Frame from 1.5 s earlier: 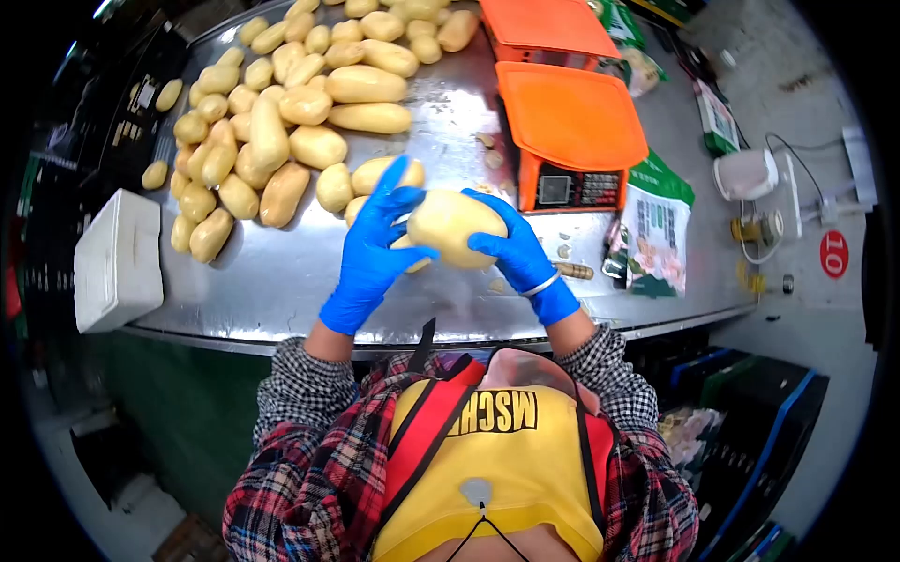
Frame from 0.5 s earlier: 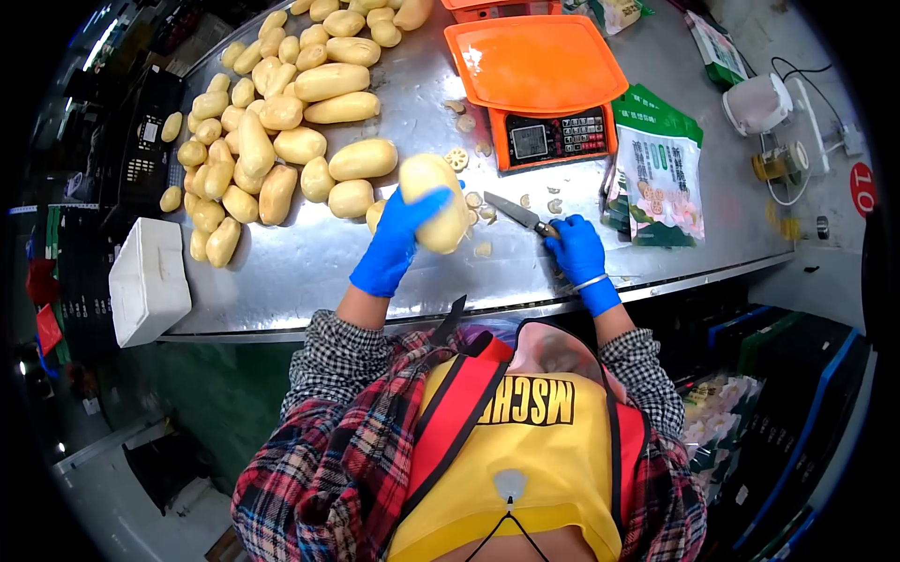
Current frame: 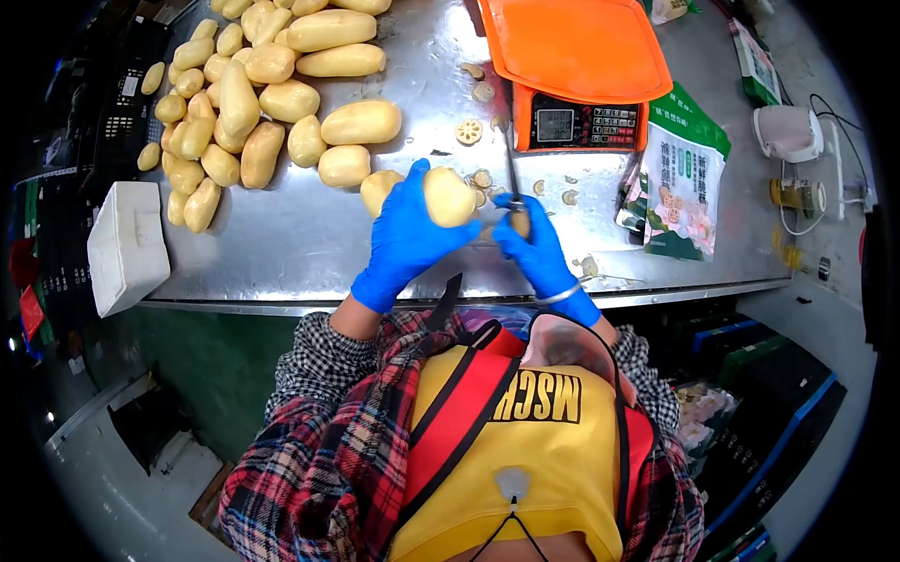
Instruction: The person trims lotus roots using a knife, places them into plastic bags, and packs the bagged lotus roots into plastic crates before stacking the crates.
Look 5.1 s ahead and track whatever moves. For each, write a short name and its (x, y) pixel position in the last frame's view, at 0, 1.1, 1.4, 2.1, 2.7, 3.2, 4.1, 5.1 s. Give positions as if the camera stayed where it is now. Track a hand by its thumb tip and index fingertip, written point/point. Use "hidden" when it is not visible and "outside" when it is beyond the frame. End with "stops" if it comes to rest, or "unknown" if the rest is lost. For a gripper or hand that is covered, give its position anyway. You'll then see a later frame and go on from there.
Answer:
large thick peeled lotus root: (446, 198) (452, 221) (453, 227) (457, 229) (461, 248) (448, 221) (444, 191) (625, 240)
knife with wooden handle: (515, 190) (490, 145) (475, 215) (471, 218) (513, 209) (486, 206) (515, 193) hidden
left hand: (473, 227)/(419, 166) (463, 223)/(466, 198) (464, 230)/(467, 205) (470, 235)/(471, 211) (475, 284)/(472, 212) (466, 253)/(449, 196) (478, 232)/(444, 144) (642, 208)/(638, 206)
right hand: (493, 233)/(497, 203) (489, 179)/(498, 182) (495, 240)/(515, 216) (490, 244)/(513, 219) (522, 224)/(542, 223) (504, 234)/(524, 220) (531, 224)/(544, 197) (640, 271)/(642, 230)

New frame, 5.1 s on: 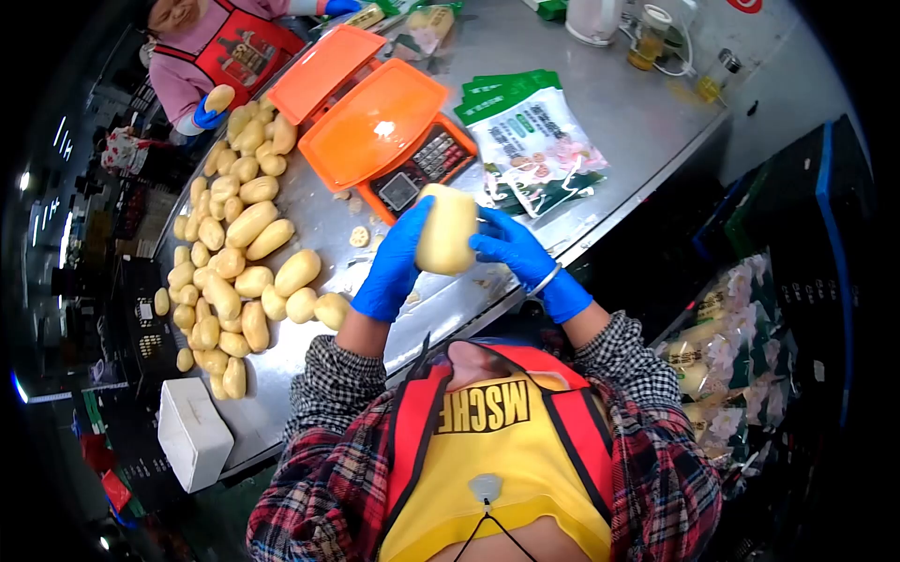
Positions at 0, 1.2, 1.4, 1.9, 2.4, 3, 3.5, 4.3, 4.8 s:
large thick peeled lotus root: (447, 229) (563, 173) (571, 188) (565, 201) (496, 156) (384, 100) (353, 141) (357, 113) (349, 109)
green and clear printed plastic bag: (534, 148) (528, 136) (521, 126) (519, 133) (519, 84) (336, 84) (337, 134) (363, 127) (381, 126)
left hand: (424, 200)/(443, 199) (538, 172)/(536, 170) (529, 174)/(523, 171) (542, 160)/(534, 169) (547, 183)/(542, 179) (390, 174)/(385, 165) (356, 160)/(355, 154) (374, 185)/(376, 186) (341, 319)/(308, 308)
right hand: (473, 239)/(470, 211) (580, 182)/(562, 163) (586, 197)/(573, 179) (578, 213)/(569, 187) (545, 195)/(547, 162) (403, 125)/(389, 125) (375, 138)/(362, 144) (370, 114)/(358, 122) (413, 158)/(411, 149)

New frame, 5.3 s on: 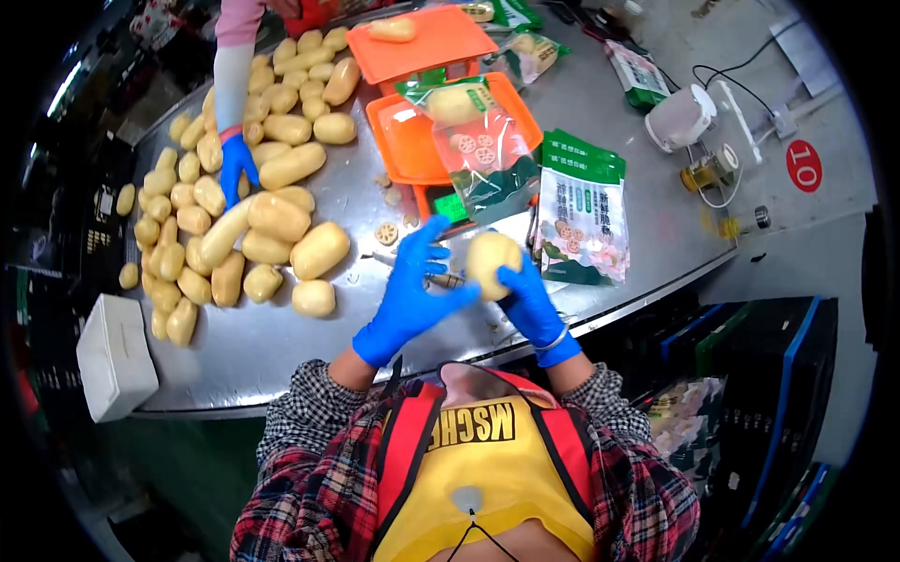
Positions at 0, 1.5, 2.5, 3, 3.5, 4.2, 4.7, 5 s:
large thick peeled lotus root: (457, 104) (457, 104) (457, 104) (605, 384) (618, 545) outside hidden hidden
green and clear printed plastic bag: (475, 143) (454, 130) (467, 143) (644, 453) outside outside hidden hidden
small round peeled lotus root: (494, 263) (461, 132) (456, 137) hidden hidden hidden hidden hidden
left hand: (473, 288)/(442, 229) (452, 196)/(457, 215) (452, 188)/(488, 224) (701, 515)/(689, 501) outside (672, 489)/(656, 493) (609, 518)/(599, 514) (397, 411)/(414, 371)
right hand: (499, 270)/(491, 236) (501, 143)/(480, 132) (530, 402)/(537, 388) outside/(706, 556) outside outside outside (636, 485)/(653, 467)

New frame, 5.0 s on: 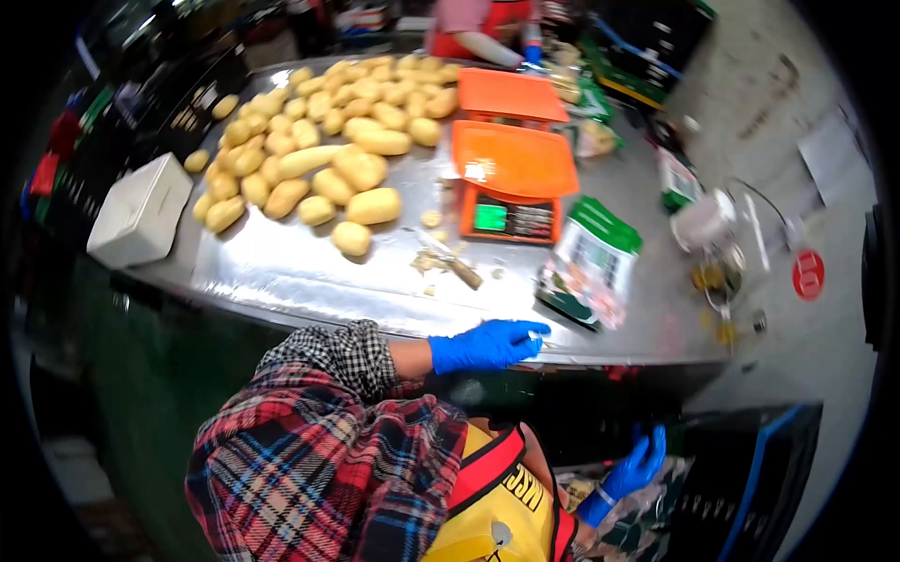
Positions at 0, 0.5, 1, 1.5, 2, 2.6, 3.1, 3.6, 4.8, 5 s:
oblong tan peeled lotus root: (360, 167) (360, 167) (423, 199) (435, 212) (449, 227) stops
plump oval peeled lotus root: hidden (305, 185) (305, 185) (305, 185) (312, 178) (444, 193) (509, 246) (620, 316) (633, 326) (644, 331)
green and clear printed plastic bag: (591, 264) (591, 264) (591, 264) (591, 264) (591, 264) (591, 264) (591, 264) (591, 264) (636, 270) (674, 272)
left hand: (538, 349)/(545, 328) (338, 255)/(333, 248) (321, 236)/(301, 228) (322, 215)/(306, 197) (320, 185)/(313, 158) (421, 191)/(425, 184) (503, 220)/(511, 228) (614, 275)/(611, 282) (644, 302)/(639, 298) (647, 320)/(645, 316)
right hand: (647, 441)/(657, 431) (480, 245)/(479, 226) (408, 208)/(416, 167) unknown

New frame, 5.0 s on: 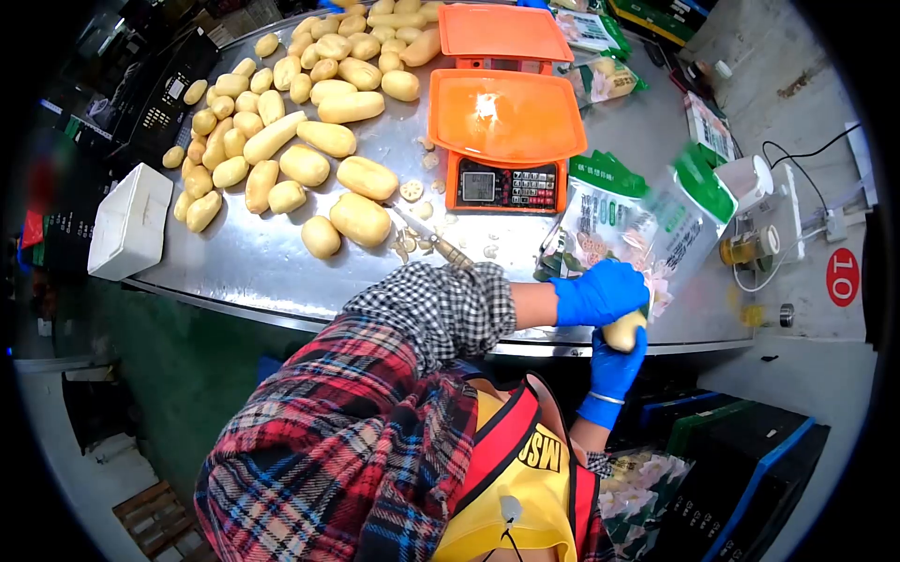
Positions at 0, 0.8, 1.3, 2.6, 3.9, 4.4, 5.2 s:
plump oval peeled lotus root: (624, 323) (513, 146) (544, 116) (530, 103) stops
green and clear printed plastic bag: (682, 232) (507, 112) (534, 118) (544, 129) (530, 121) (524, 112) (531, 122)
short stubby peeled lotus root: (287, 197) (287, 197) (287, 197) (375, 184) (549, 186) (534, 153) (534, 137)
left hand: (630, 305)/(629, 299) (522, 200)/(519, 197) (500, 195)/(521, 147) (347, 166)/(394, 184) (521, 144)/(516, 178) (507, 143)/(507, 165) (514, 153)/(511, 178)
right hand: (639, 330)/(628, 312) (532, 168)/(525, 159) (541, 136)/(540, 128) (477, 257)/(499, 227) (540, 194)/(563, 177) (554, 161)/(541, 147) (557, 134)/(544, 136)

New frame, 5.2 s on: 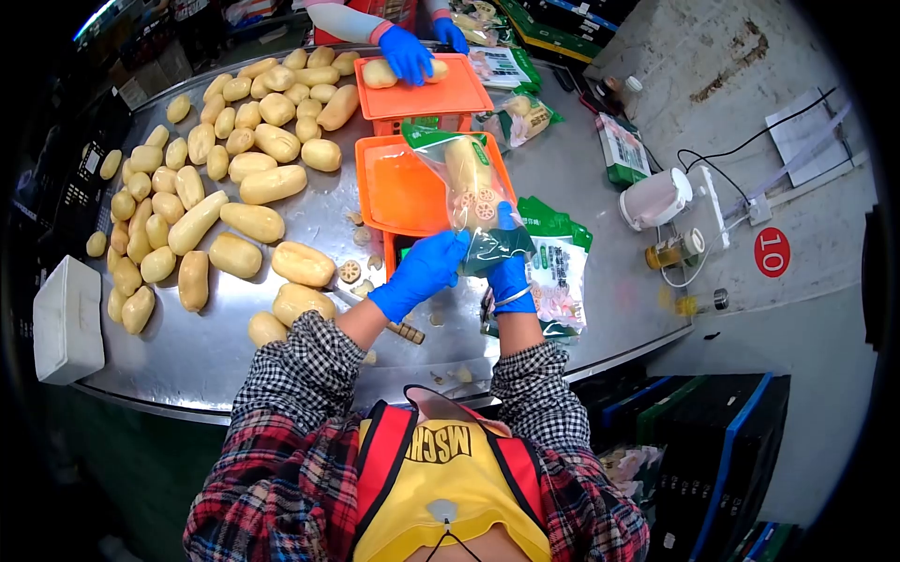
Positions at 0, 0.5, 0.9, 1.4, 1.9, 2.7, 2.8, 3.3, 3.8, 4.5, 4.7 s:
plump oval peeled lotus root: (468, 164) (468, 164) (468, 164) (468, 164) (458, 157) outside outside hidden hidden hidden hidden
green and clear printed plastic bag: (474, 197) (449, 201) (447, 203) (445, 206) (480, 189) outside outside hidden hidden hidden hidden
short stubby peeled lotus root: (478, 211) (447, 211) (439, 206) (424, 192) (540, 402) outside outside hidden hidden hidden hidden
left hand: (467, 237)/(463, 257) (445, 252)/(446, 267) (448, 265)/(451, 279) (445, 265)/(448, 279) (454, 225)/(459, 224) outside (660, 540)/(639, 539) (615, 513)/(592, 514) (503, 470)/(479, 466) (184, 314)/(186, 310) (148, 315)/(143, 310)
right hand: (501, 206)/(488, 209) (447, 242)/(445, 236) (439, 246)/(438, 237) (436, 229)/(436, 220) (499, 261)/(510, 242) outside outside outside outside (399, 308)/(389, 296) (375, 305)/(365, 295)

